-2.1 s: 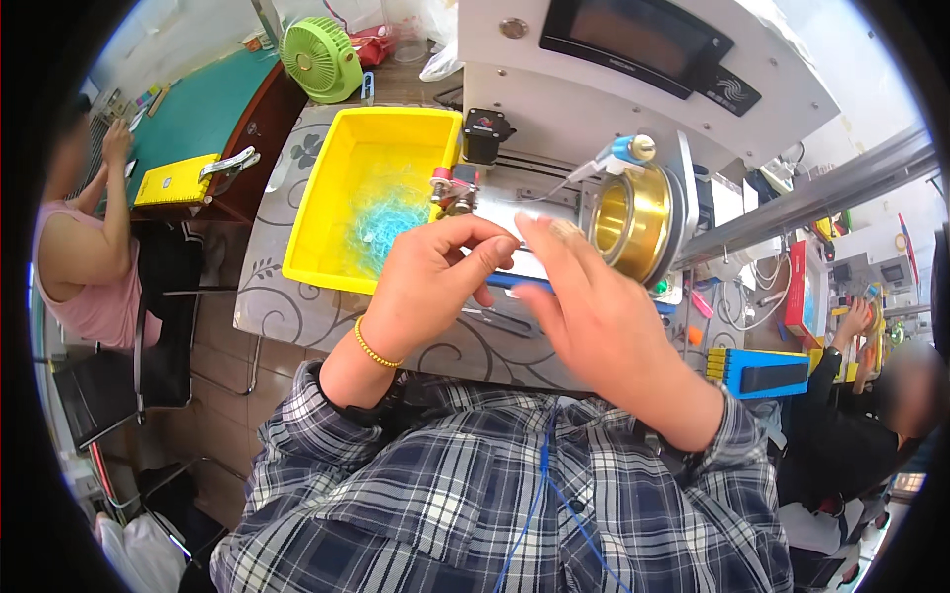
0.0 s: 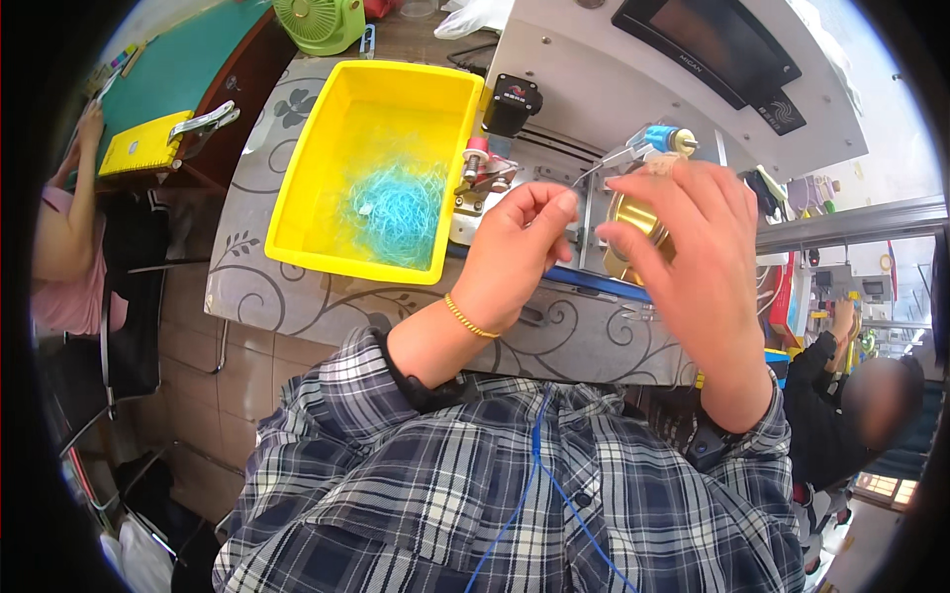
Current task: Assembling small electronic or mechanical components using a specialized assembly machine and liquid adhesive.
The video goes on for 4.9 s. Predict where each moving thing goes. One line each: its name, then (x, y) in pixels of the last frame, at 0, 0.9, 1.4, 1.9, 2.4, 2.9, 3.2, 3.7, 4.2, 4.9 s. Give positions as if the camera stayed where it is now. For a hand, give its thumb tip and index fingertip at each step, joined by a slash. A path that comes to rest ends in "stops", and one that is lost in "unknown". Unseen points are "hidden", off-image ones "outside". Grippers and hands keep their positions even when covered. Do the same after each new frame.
left hand: (577, 201)/(577, 210) (496, 187)/(522, 188) (466, 187)/(460, 196) (434, 169)/(432, 148) (425, 159)/(423, 169) (454, 179)/(450, 185) (467, 183)/(458, 194) (475, 186)/(464, 197) unknown
right hand: (623, 233)/(631, 194) (555, 238)/(555, 210) (601, 354)/(603, 343) (587, 350)/(595, 349) (589, 347)/(600, 353) (583, 361)/(595, 356) (585, 357)/(593, 352) (591, 360)/(596, 356) stops

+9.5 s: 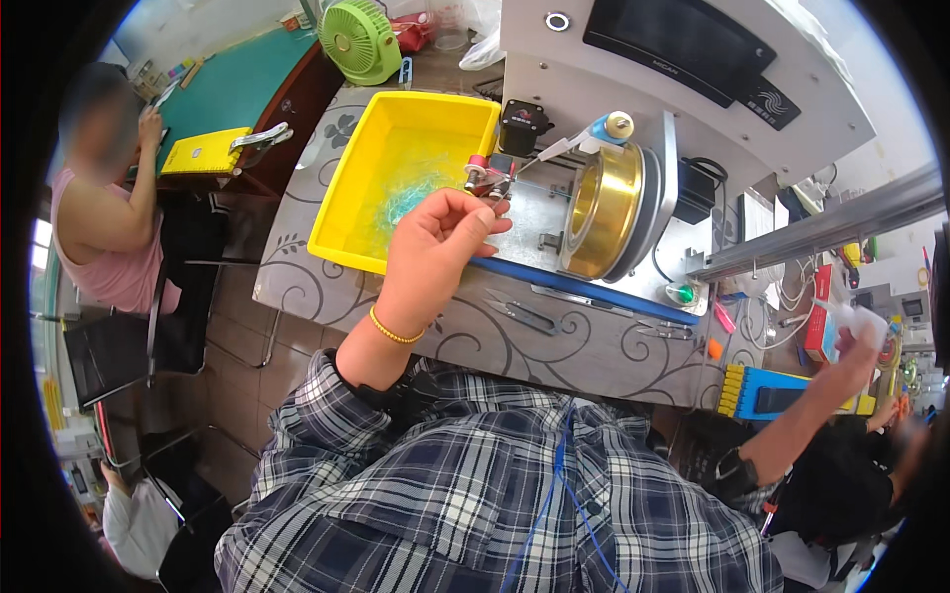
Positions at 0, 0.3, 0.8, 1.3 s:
white plastic glue bottle with nozzle: (859, 322) (800, 216) (620, 121) (633, 126)
left hand: (488, 211)/(488, 213) (500, 226)/(497, 216) (498, 238)/(499, 231) (498, 234)/(500, 228)
right hand: (867, 328)/(861, 319) (827, 241)/(812, 196) (614, 137)/(631, 106) (626, 134)/(647, 111)

